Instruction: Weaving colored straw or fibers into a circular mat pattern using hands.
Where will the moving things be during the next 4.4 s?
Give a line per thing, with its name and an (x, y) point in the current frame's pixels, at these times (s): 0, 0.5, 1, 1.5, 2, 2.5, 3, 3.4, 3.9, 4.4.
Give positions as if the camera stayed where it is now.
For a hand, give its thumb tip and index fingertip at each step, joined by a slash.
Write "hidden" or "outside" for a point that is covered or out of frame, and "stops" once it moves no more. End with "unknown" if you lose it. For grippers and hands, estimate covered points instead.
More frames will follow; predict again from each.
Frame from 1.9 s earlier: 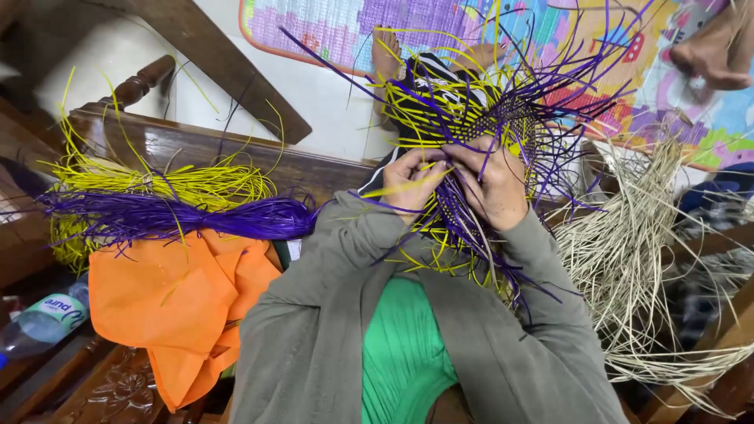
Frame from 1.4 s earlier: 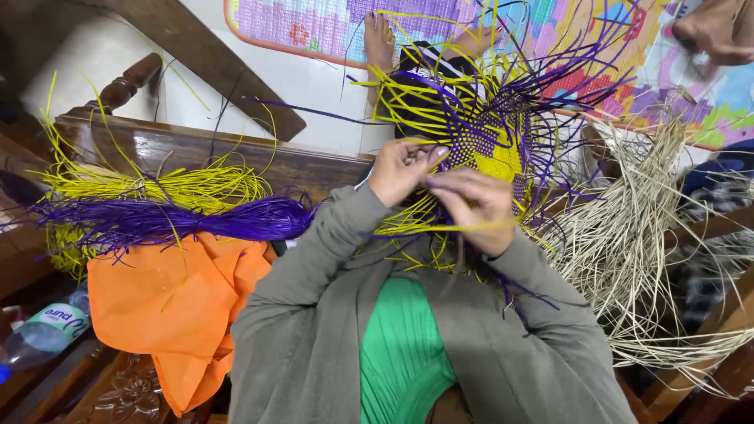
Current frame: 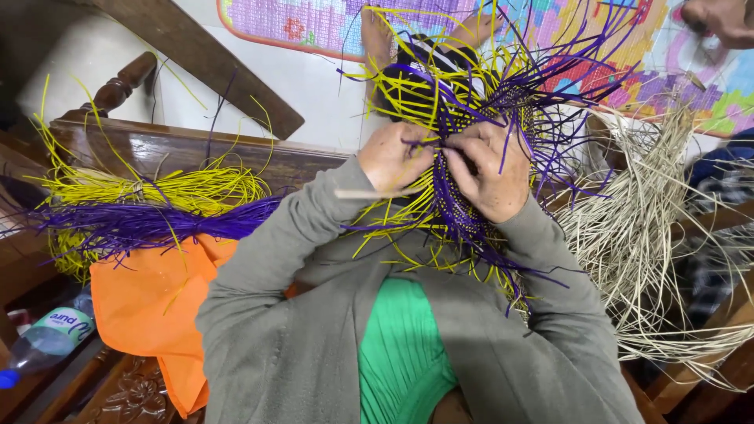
left hand: (431, 149)/(432, 142) (435, 145)/(443, 145) (447, 153)/(436, 151) (442, 153)/(450, 150) (448, 155)/(442, 143) (450, 155)/(456, 144) (437, 150)/(437, 152) (442, 147)/(446, 124) (427, 152)/(432, 152) (438, 152)/(435, 156)
right hand: (446, 150)/(448, 146) (445, 166)/(443, 158) (448, 135)/(445, 138) (458, 149)/(458, 146) (462, 164)/(471, 169) (459, 158)/(455, 150) (420, 191)/(418, 186) (473, 293)/(447, 241) (451, 156)/(450, 144) (443, 145)/(444, 134)

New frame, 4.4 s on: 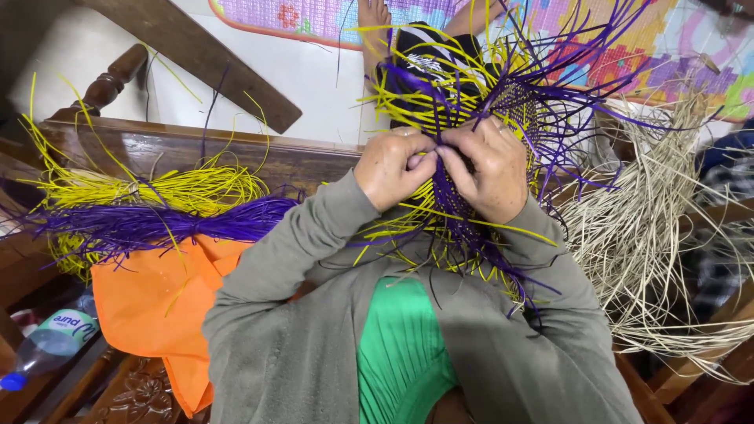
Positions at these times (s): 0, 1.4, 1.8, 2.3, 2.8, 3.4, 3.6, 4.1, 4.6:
left hand: (436, 153)/(433, 157) (440, 151)/(442, 152) (439, 151)/(446, 152) (447, 151)/(451, 146) (440, 149)/(418, 171) (436, 147)/(444, 134) (431, 146)/(431, 135) (419, 142)/(411, 135) (428, 147)/(430, 150)
right hand: (441, 148)/(442, 136) (445, 150)/(455, 146) (445, 145)/(455, 144) (446, 201)/(448, 197) (484, 167)/(484, 166) (439, 185)/(436, 180) (410, 199)/(404, 196) (470, 160)/(467, 156) (446, 151)/(448, 143)

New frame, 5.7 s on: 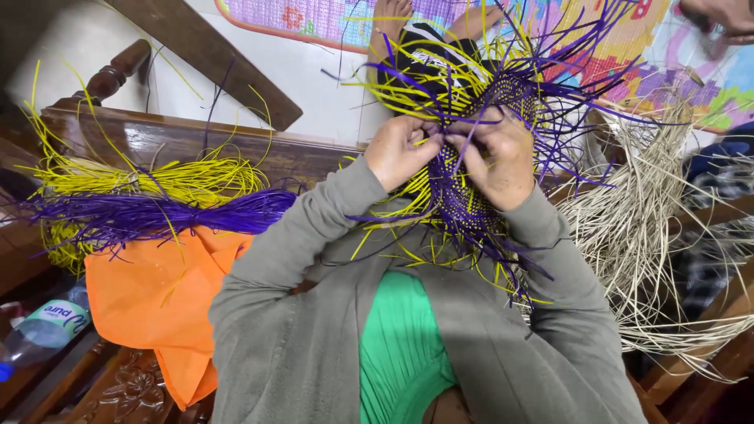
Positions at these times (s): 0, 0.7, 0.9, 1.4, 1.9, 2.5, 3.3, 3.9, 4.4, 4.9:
left hand: (439, 139)/(437, 136) (450, 131)/(434, 150) (440, 144)/(432, 144) (441, 133)/(441, 141) (443, 135)/(436, 131) (439, 138)/(439, 135) (445, 134)/(438, 143) (439, 141)/(440, 139) (451, 127)/(453, 136) (446, 134)/(440, 131)
right hand: (449, 135)/(450, 133) (453, 174)/(453, 172) (454, 148)/(449, 131) (435, 165)/(436, 163) (417, 195)/(404, 186) (445, 143)/(445, 136) (450, 153)/(450, 151) (445, 128)/(452, 111) (447, 171)/(440, 166) (451, 140)/(444, 128)

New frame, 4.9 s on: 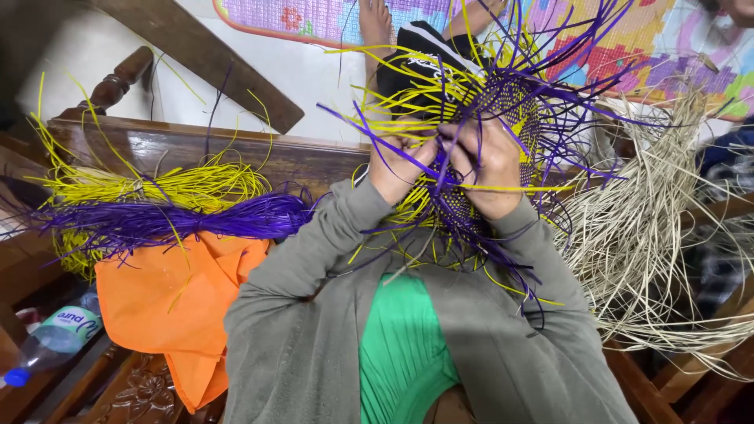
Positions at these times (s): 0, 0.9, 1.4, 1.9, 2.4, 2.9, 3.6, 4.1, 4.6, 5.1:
left hand: (446, 134)/(439, 132) (443, 139)/(432, 134) (432, 132)/(431, 131) (437, 141)/(434, 139) (428, 133)/(440, 140) (447, 135)/(444, 136) (436, 125)/(441, 136) (441, 139)/(436, 136) (439, 144)/(439, 137) (434, 124)/(431, 126)
right hand: (449, 141)/(442, 129) (412, 225)/(413, 225) (460, 146)/(455, 136) (448, 131)/(448, 126) (443, 151)/(442, 147) (448, 123)/(451, 117) (443, 136)/(446, 137) (468, 187)/(432, 200) (446, 143)/(439, 130) (389, 198)/(388, 197)

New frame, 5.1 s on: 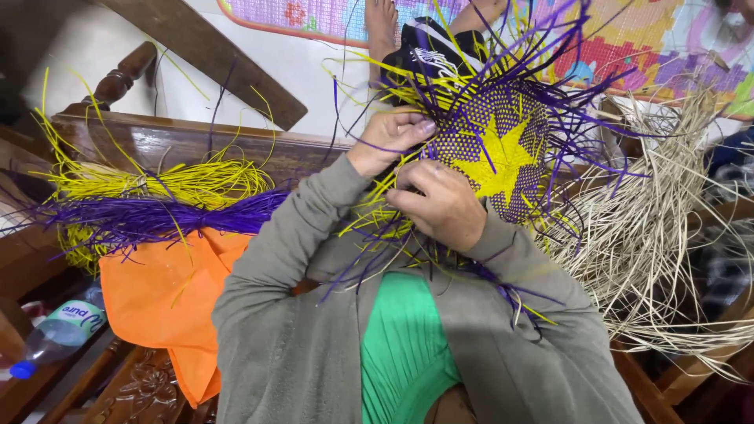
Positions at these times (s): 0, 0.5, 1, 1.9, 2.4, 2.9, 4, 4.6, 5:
left hand: (437, 123)/(434, 125) (426, 132)/(421, 134) (425, 136)/(422, 148) (432, 141)/(433, 138) (435, 135)/(439, 137) (434, 135)/(437, 129) (431, 141)/(429, 127) (415, 134)/(410, 136) (417, 134)/(420, 142)
right hand: (391, 198)/(390, 197) (463, 159)/(453, 145) (438, 133)/(441, 131) (445, 133)/(444, 135) (446, 134)/(448, 129) (442, 151)/(443, 146) (386, 200)/(388, 197) (448, 189)/(433, 180) (437, 149)/(437, 142)

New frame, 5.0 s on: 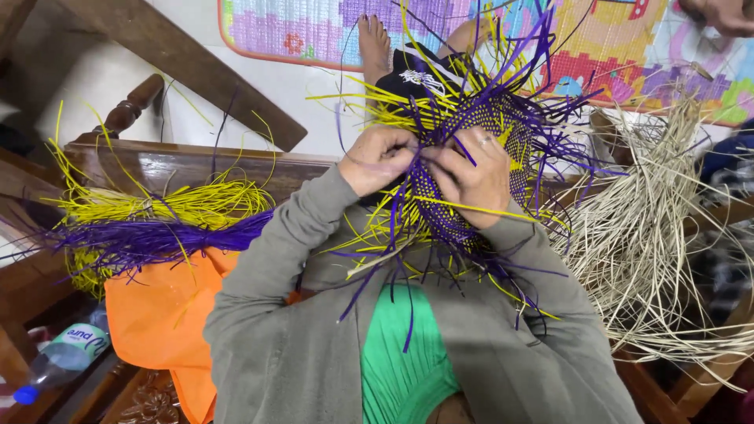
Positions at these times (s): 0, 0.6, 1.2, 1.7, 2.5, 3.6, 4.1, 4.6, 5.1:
purple and yellow woven straw mat: (474, 165) (475, 163) (475, 161) (494, 164) (482, 163) (480, 176) (481, 181) (492, 181) (486, 207)
left hand: (409, 148)/(412, 155) (418, 144)/(418, 152) (423, 150)/(426, 145) (415, 158)/(418, 153) (423, 196)/(424, 200) (416, 181)/(413, 190) (418, 191)/(416, 197) (426, 193)/(422, 195) (437, 204)/(438, 196)
right hand: (427, 160)/(426, 154) (424, 162)/(425, 153) (432, 148)/(441, 148) (412, 207)/(411, 166) (497, 258)/(504, 258) (462, 277)/(460, 280) (467, 288)/(463, 287) (523, 357)/(493, 338) (444, 255)/(448, 248)

